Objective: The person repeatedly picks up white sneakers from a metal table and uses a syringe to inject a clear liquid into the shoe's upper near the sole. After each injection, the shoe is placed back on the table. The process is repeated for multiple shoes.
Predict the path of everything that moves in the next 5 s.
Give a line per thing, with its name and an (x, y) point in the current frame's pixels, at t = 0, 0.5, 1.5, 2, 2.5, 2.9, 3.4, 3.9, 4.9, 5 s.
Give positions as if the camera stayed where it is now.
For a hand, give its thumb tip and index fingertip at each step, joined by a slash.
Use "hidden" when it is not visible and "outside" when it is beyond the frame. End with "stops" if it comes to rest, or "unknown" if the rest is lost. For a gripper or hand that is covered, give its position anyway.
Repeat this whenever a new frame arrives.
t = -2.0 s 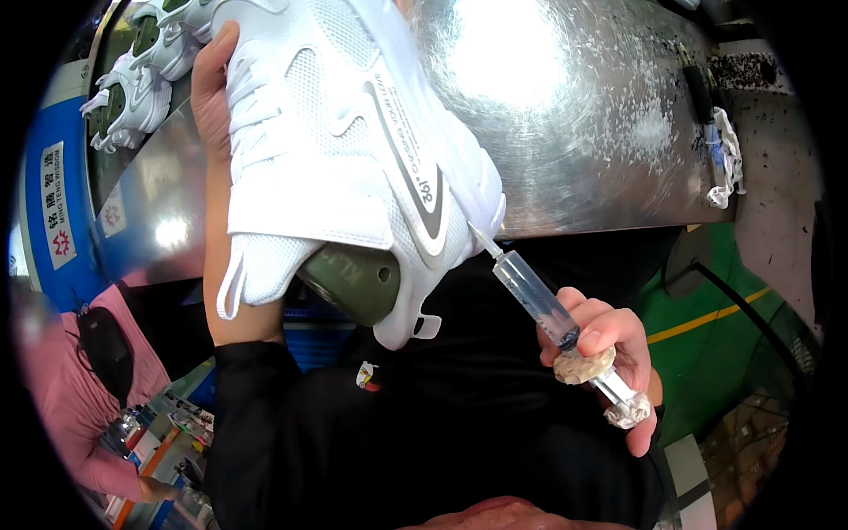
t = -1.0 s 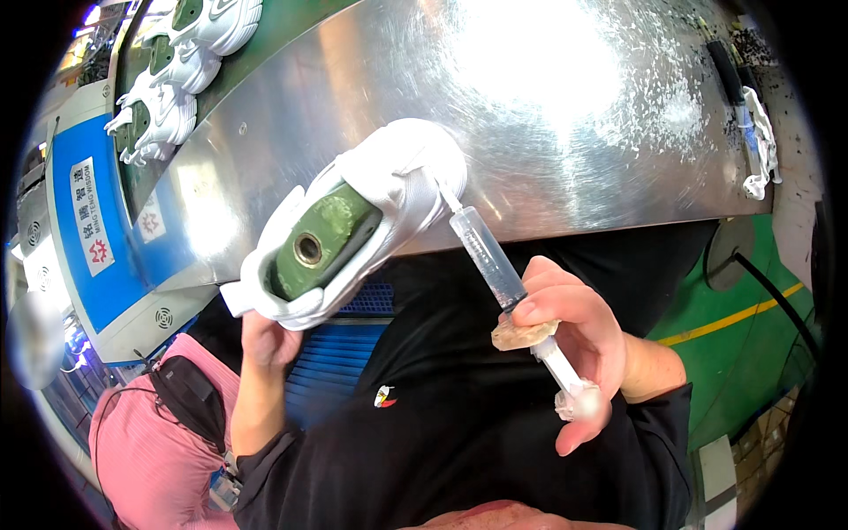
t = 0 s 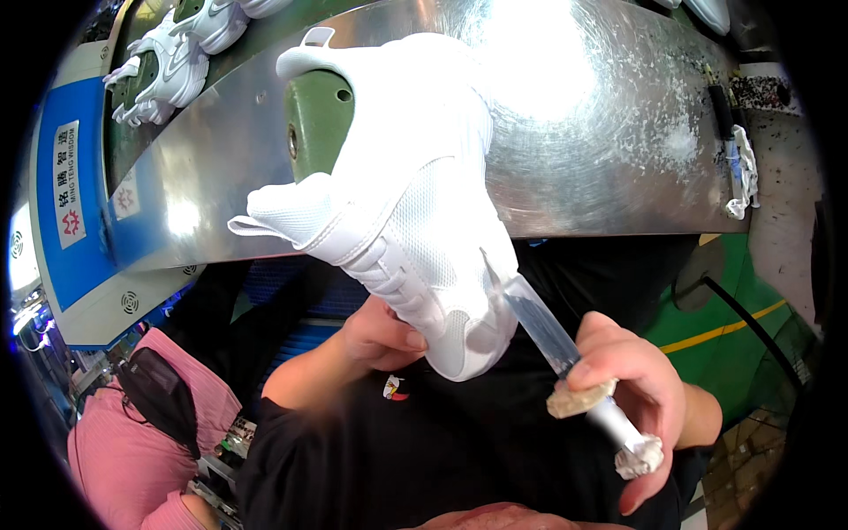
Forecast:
clear syringe with taped plunger: (563, 358) (652, 437) (638, 383) (622, 361) (654, 377) (679, 247) (682, 244) (688, 234) (728, 248) (716, 249)
white sneaker on green last: (398, 199) (464, 186) (512, 141) (507, 115) (505, 116) (383, 135) outside stops
white sneaker on green last: (262, 5) (262, 5) (262, 5) (262, 5) (262, 5) (262, 5) (262, 5) outside (357, 89) (339, 96)
left hand: (419, 345)/(464, 271) (530, 314)/(577, 256) (604, 231)/(642, 204) (610, 209)/(655, 195) (622, 220)/(653, 194) (333, 268)/(344, 190) outside outside (258, 133)/(237, 75) (251, 53)/(259, 28)
right hand: (617, 524)/(574, 373) outside/(658, 486) (552, 476)/(611, 410) (540, 426)/(595, 380) (545, 457)/(628, 421) (598, 349)/(678, 256) (658, 327)/(676, 253) (686, 321)/(692, 253) (692, 361)/(729, 237) (681, 358)/(718, 231)

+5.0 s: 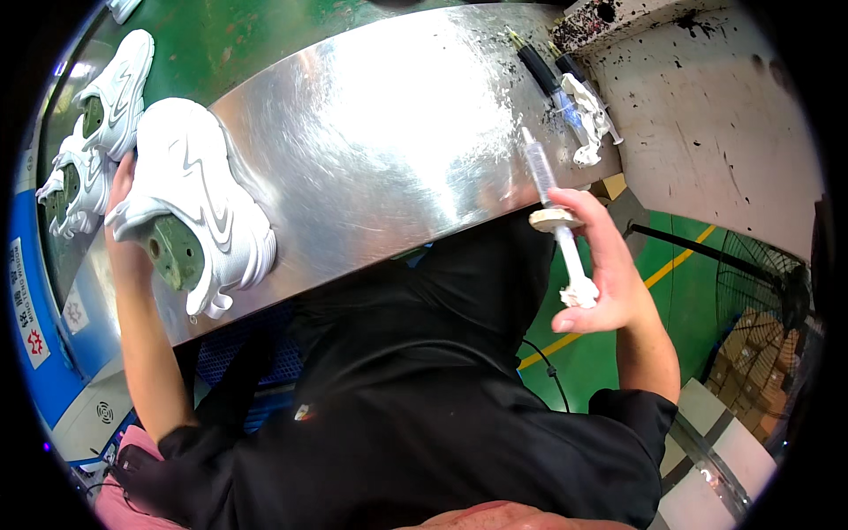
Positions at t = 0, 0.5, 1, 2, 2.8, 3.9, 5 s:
clear syringe with taped plunger: (554, 212) (494, 271) (240, 267) (149, 290) (319, 232) (424, 287) (366, 287)
white sneaker on green last: (193, 205) (176, 220) (167, 256) (187, 261) (156, 236) (241, 218) (269, 276)
left hand: (132, 183)/(136, 155) (115, 147)/(158, 109) (165, 249)/(146, 138) (161, 293)/(142, 160) (145, 200)/(162, 134) (140, 153)/(181, 120) (258, 381)/(262, 312)
right hand: (551, 332)/(555, 193) (525, 429)/(503, 275) unknown

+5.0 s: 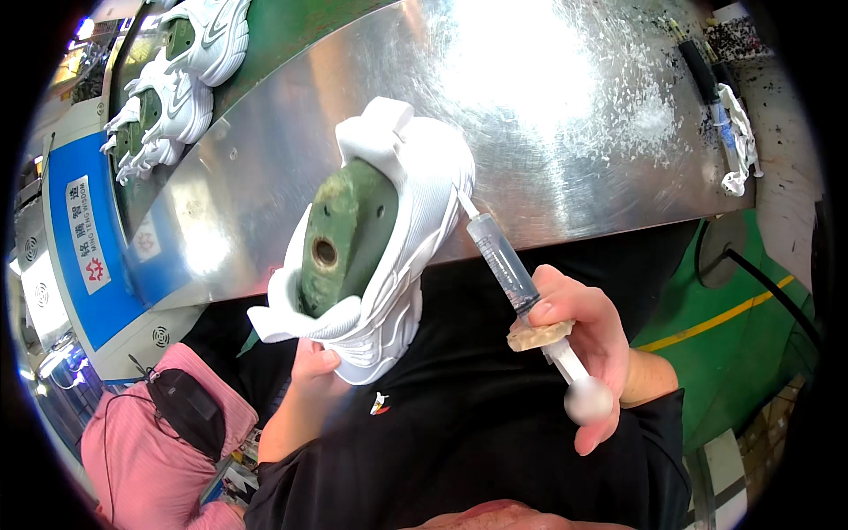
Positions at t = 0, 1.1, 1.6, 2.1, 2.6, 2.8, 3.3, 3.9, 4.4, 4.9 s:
clear syringe with taped plunger: (525, 298) (565, 439) (638, 459) (609, 433) (615, 394) (588, 205) (584, 188) stops
white sneaker on green last: (371, 238) (413, 215) (458, 189) (462, 152) (422, 153) (328, 185) (407, 8) outside stops
white sneaker on green last: (209, 36) (209, 36) (209, 36) (209, 36) (209, 36) (209, 36) (209, 36) (209, 36) (233, 13) (232, 7)
left hand: (341, 358)/(356, 276) (448, 351)/(486, 292) (539, 303)/(584, 249) (557, 267)/(603, 223) (478, 300)/(547, 249) (316, 334)/(346, 256) outside (193, 107)/(210, 81) (235, 46)/(193, 49) (250, 21)/(214, 17)
right hand: (582, 467)/(532, 314) outside/(582, 455) outside/(635, 489) (539, 500)/(583, 446) (544, 447)/(581, 414) (563, 299)/(583, 223) (671, 177)/(676, 162) (722, 108)/(727, 95) outside unknown

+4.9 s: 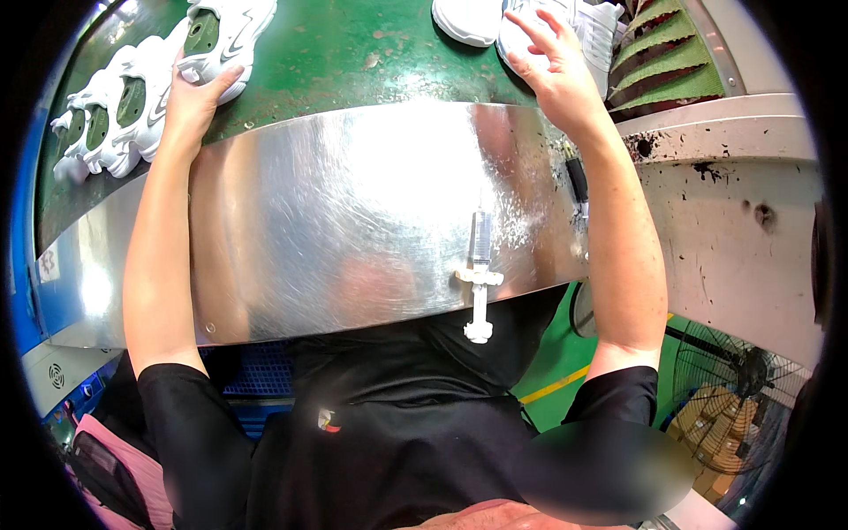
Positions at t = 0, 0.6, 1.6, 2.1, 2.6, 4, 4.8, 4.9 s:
clear syringe with taped plunger: (481, 265) (481, 265) (543, 314) (568, 290) (504, 354) (471, 306) (467, 354) (468, 358)
white sneaker on green last: (225, 40) (219, 140) (306, 197) (313, 253) (313, 286) (293, 239) (310, 245) (310, 252)
left hand: (241, 66)/(207, 43) (186, 209)/(145, 139) (285, 97)/(302, 98) (251, 224)/(260, 117) (275, 313)/(268, 168) (217, 182)/(249, 125) (194, 134)/(253, 103) (194, 132)/(253, 102)
right hand: (514, 53)/(512, 21) (481, 361)/(500, 261) (528, 408)/(548, 297) (707, 434)/(619, 280) (716, 490)/(531, 398) (625, 411)/(495, 313) (587, 439)/(485, 364) (583, 438)/(487, 368)

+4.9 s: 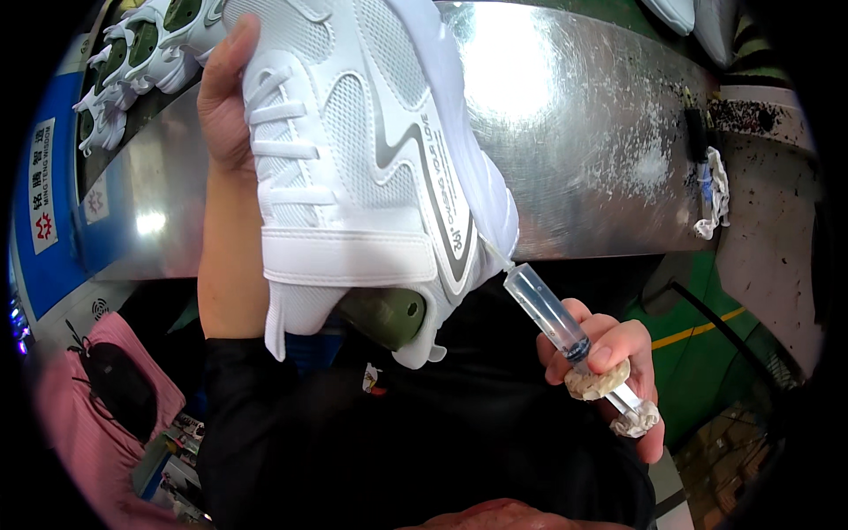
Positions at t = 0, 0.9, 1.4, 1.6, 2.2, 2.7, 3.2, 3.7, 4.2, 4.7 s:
clear syringe with taped plunger: (570, 342) (539, 333) (496, 313) (494, 313) (496, 333) (539, 415) (616, 455) (609, 426) (578, 388) (627, 191)
white sneaker on green last: (371, 172) (332, 196) (326, 218) (339, 236) (363, 234) (368, 237) (445, 222) (465, 190) (468, 153) (357, 184)
left hand: (218, 36)/outside (202, 106)/(255, 82) (203, 262)/(218, 239) (244, 314)/(254, 267) (349, 375)/(373, 279) (405, 371)/(443, 303) (499, 340)/(546, 287) (552, 292)/(585, 245) (569, 275)/(605, 238) (330, 321)/(355, 217)
right hand: (661, 464)/(589, 358) (604, 456)/(551, 353) (531, 447)/(504, 330) (523, 450)/(503, 332) (531, 479)/(506, 357) outside/(540, 435) outside/(607, 497) outside/(584, 453) (513, 452)/(555, 411) (551, 265)/(622, 188)

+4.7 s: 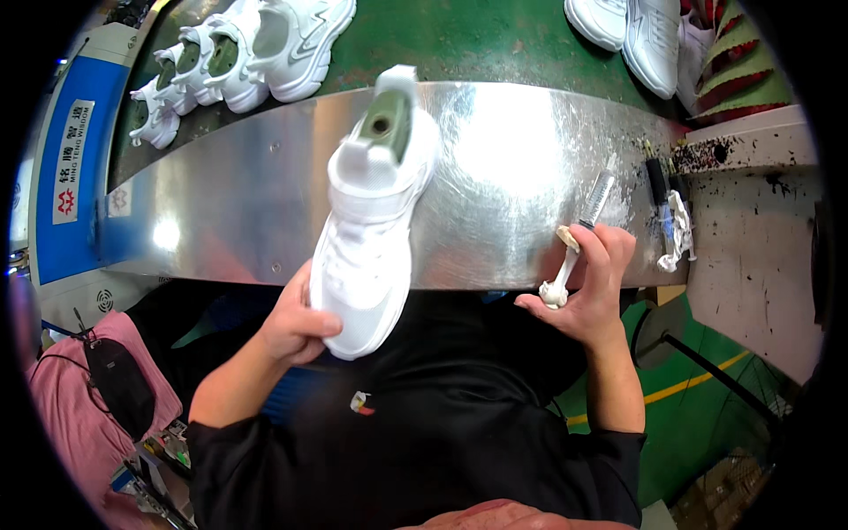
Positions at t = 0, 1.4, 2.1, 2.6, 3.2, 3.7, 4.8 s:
clear syringe with taped plunger: (583, 232) (607, 286) (617, 286) (589, 300) (581, 275) (567, 286) (542, 312)
white sneaker on green last: (374, 219) outside stops
white sneaker on green last: (302, 42) (376, 161) (358, 187) (350, 225) (353, 222) (346, 198) (364, 186)
left hand: (341, 319)/(368, 248) (342, 269)/(301, 171) (322, 109)/(348, 53) (326, 238)/(354, 103) (330, 237)/(353, 95) (326, 184)/(335, 70) (290, 114)/(339, 84)
right hand: (523, 296)/(577, 228) (562, 371)/(609, 280) (674, 455)/(630, 276) unknown

